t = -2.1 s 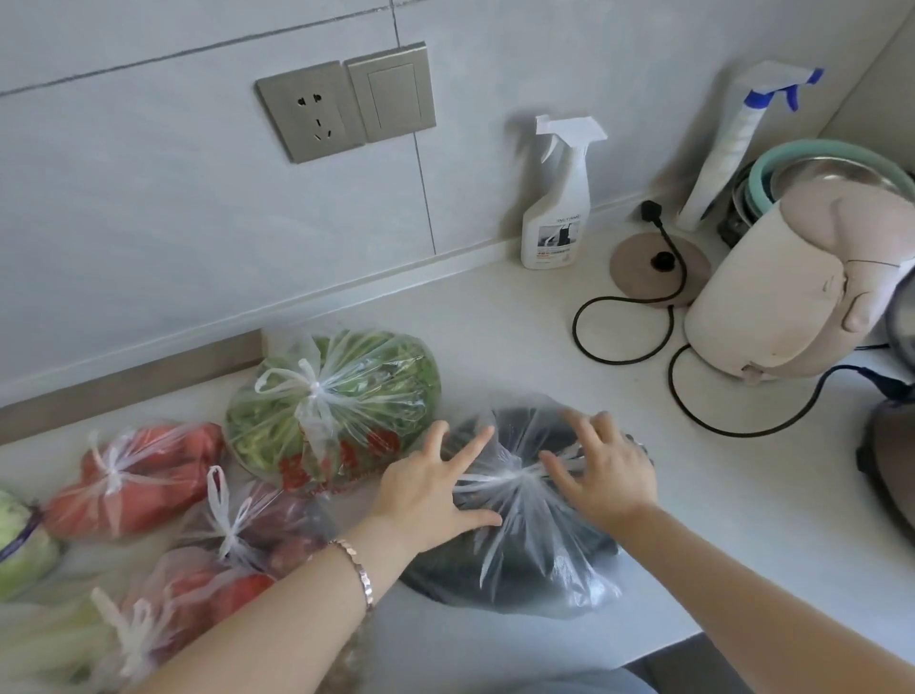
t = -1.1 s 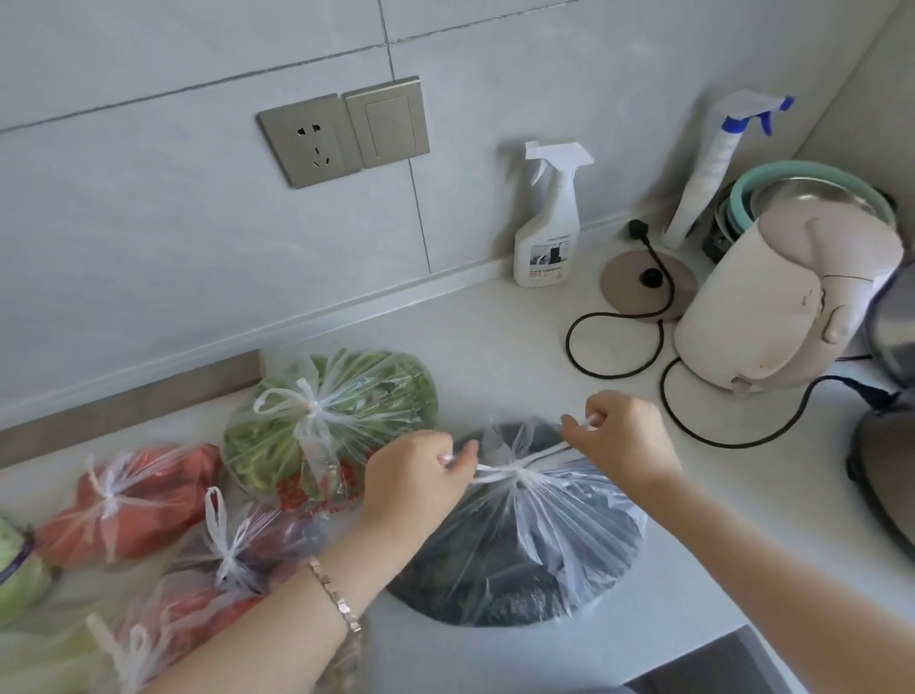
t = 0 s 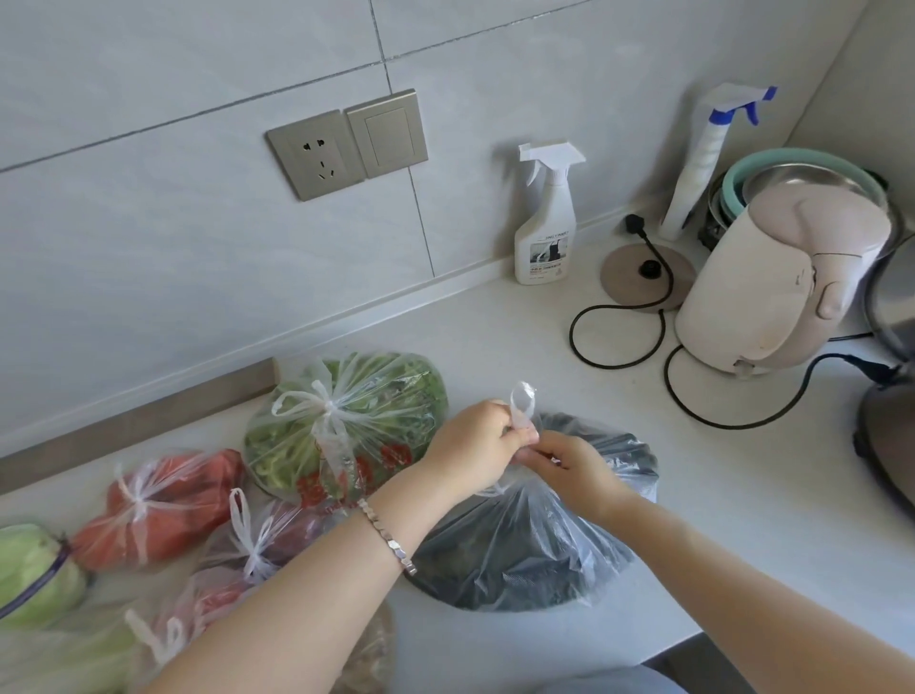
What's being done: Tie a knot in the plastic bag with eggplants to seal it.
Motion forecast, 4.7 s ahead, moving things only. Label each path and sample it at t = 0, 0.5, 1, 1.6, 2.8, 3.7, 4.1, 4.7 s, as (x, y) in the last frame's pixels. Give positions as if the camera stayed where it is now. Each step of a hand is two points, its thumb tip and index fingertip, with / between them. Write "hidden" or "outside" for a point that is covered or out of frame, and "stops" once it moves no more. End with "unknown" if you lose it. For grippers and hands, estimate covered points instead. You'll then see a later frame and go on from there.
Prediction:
left hand: (536, 425)/(529, 431) (561, 410)/(565, 396) (543, 436)/(530, 451) (524, 452)/(518, 470) (522, 455)/(519, 464) (519, 469)/(531, 477) (539, 478)/(535, 492) (538, 477)/(539, 477)
right hand: (514, 450)/(520, 476) (517, 470)/(532, 488) (531, 447)/(518, 457) (519, 439)/(556, 418) (524, 468)/(523, 467) (539, 480)/(530, 461) (535, 483)/(526, 475) (529, 493)/(512, 478)

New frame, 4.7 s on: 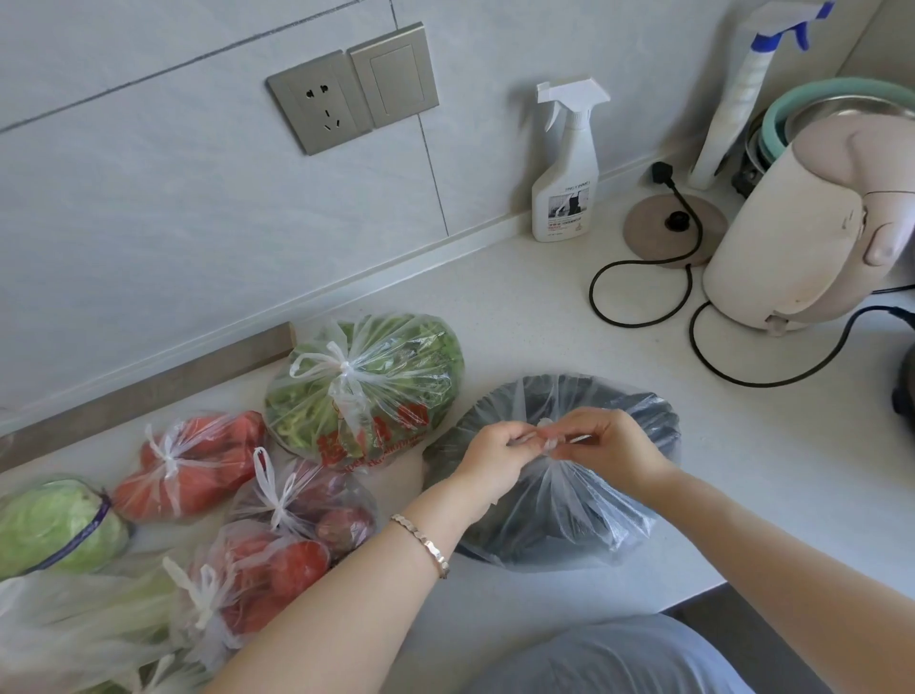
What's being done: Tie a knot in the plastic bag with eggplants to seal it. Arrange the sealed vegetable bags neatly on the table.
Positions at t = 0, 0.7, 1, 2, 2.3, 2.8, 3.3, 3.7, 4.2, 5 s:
plastic bag of dark eggplants: (552, 472) (553, 474) (553, 473) (524, 423) stops
bag of cabbages: (60, 529) (60, 529) (60, 529) (60, 529) (95, 529) (99, 543) (25, 545) outside outside outside
bag of pale green squash: (89, 615) (89, 615) (89, 615) (89, 615) (89, 615) (68, 624) outside outside outside outside
bag of cucumbers: (150, 677) (150, 677) (150, 677) (150, 677) (150, 677) (150, 677) (150, 677) (150, 677) (150, 677) (240, 650)
left hand: (557, 435)/(558, 434) (528, 428)/(534, 441) (519, 424)/(527, 443) (6, 599)/(31, 613) outside outside outside outside outside outside
right hand: (547, 450)/(530, 435) (560, 458)/(565, 457) (567, 463)/(572, 469) (113, 560)/(136, 542) outside/(9, 571) (32, 597)/(45, 602) outside outside outside outside/(145, 651)

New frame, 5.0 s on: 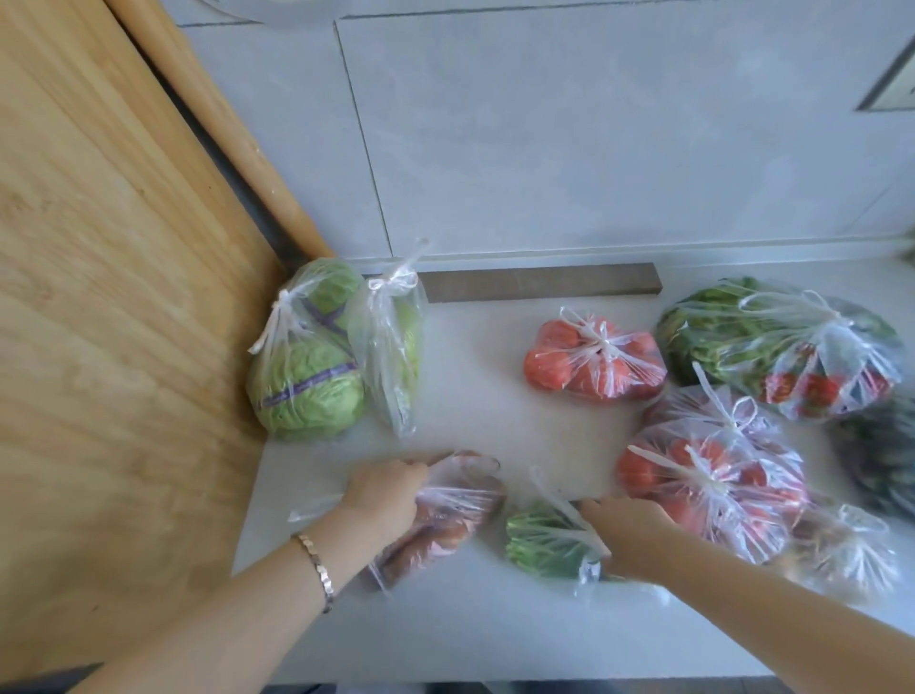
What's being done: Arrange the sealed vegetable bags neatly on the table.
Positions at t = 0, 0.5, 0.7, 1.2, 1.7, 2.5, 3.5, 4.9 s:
bag of tomatoes: (595, 358) (595, 358) (595, 358) (595, 358) (596, 357) (563, 364) (458, 339) (456, 336)
bag of tomatoes: (712, 489) (712, 489) (712, 489) (712, 489) (699, 496) (676, 438) (544, 329) (534, 330)
bag of red onions: (715, 422) (715, 422) (715, 422) (715, 422) (715, 422) (715, 422) (715, 422) (711, 444)
small bag of potatoes: (836, 551) (836, 551) (836, 551) (836, 551) (836, 551) (836, 551) hidden (795, 537)
bag of reddish-brown sweet potatoes: (429, 515) (303, 545) (275, 539) (253, 499) stops
bag of cucumbers: (572, 544) (426, 537) (379, 535) (350, 550) stops
left hand: (420, 494)/(420, 475) (279, 486)/(271, 503) (232, 479)/(230, 490) (497, 430)/(495, 411) (610, 374)/(628, 334) (562, 340)/(571, 316) (465, 311)/(456, 309) (743, 453)/(753, 418)
right hand: (592, 550)/(580, 506) (414, 510)/(417, 516) (340, 503)/(345, 510) (601, 453)/(611, 425) (708, 485)/(695, 435) (675, 384)/(676, 398) (563, 303)/(567, 314) (790, 525)/(815, 492)

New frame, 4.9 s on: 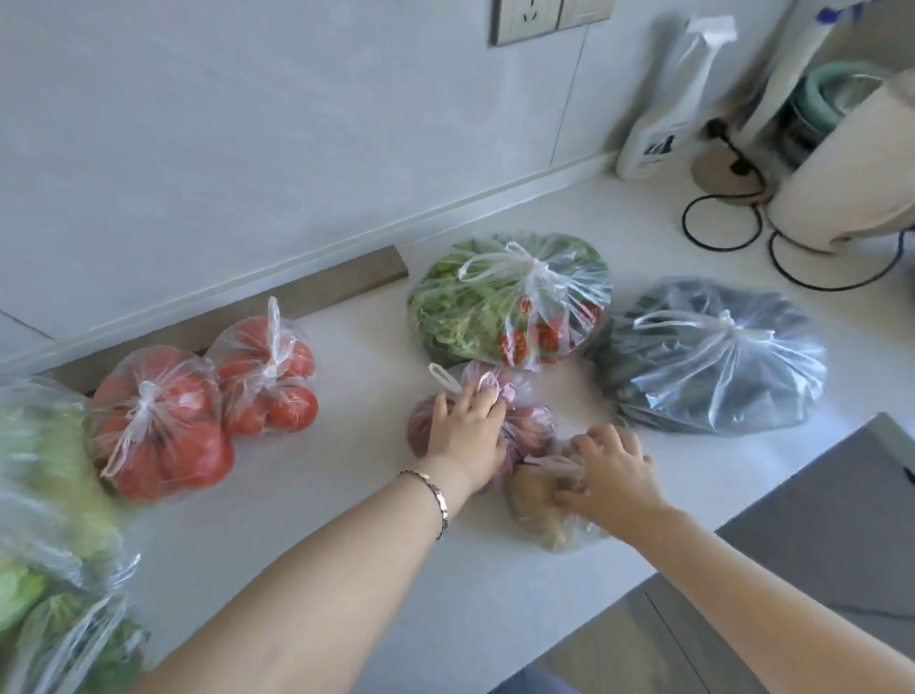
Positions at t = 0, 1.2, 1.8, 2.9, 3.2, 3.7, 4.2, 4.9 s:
bag of green beans with red print: (510, 301) (510, 301) (510, 301) (520, 307) (517, 297) (384, 354) (388, 347) (388, 347)
bag of red onions: (482, 426) (158, 608) (178, 595) (159, 571) stops
small bag of potatoes: (558, 498) (275, 592) (258, 499) (269, 494) stops
left hand: (500, 431)/(504, 389) (123, 562)/(88, 616) (119, 554)/(108, 590) (358, 387)/(356, 398) (335, 402)/(334, 421) (324, 504)/(308, 453) (319, 463)/(312, 459) (530, 392)/(528, 401)
right hand: (551, 488)/(569, 441) (307, 549)/(303, 550) (264, 466)/(305, 438) (522, 308)/(532, 279) (505, 254)/(509, 262) (377, 295)/(376, 294) (434, 356)/(437, 365) (741, 342)/(738, 348)

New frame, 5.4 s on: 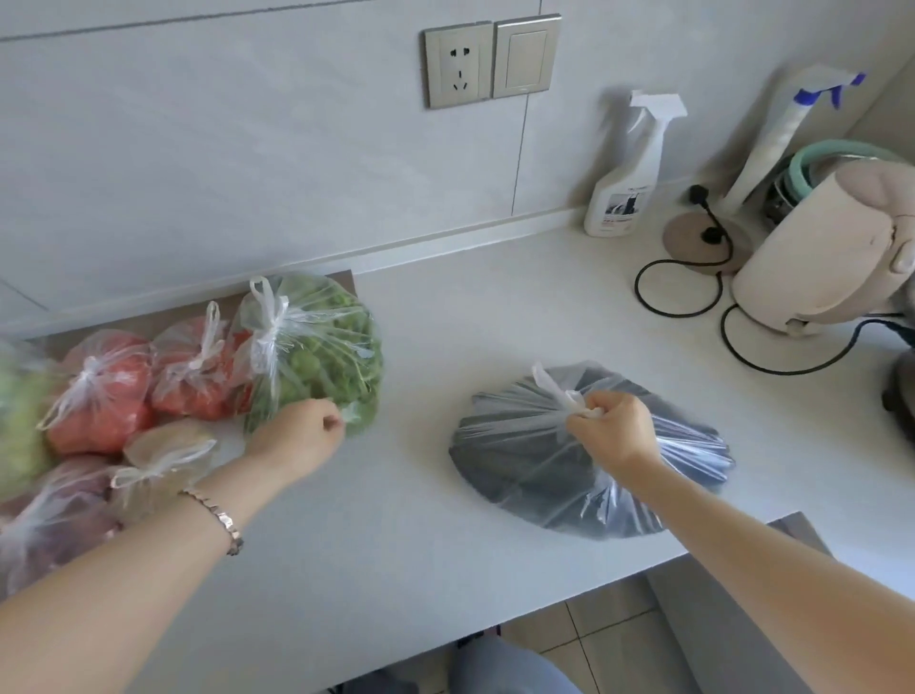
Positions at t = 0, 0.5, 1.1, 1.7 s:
plastic bag of dark eggplants: (586, 451) (346, 586) (244, 589) (286, 576)
left hand: (335, 418)/(339, 431) (111, 530)/(98, 480) (110, 558)/(120, 494) (161, 669)/(171, 541)
right hand: (578, 426)/(587, 433) (327, 554)/(329, 573) (172, 569)/(187, 558) (329, 499)/(356, 508)

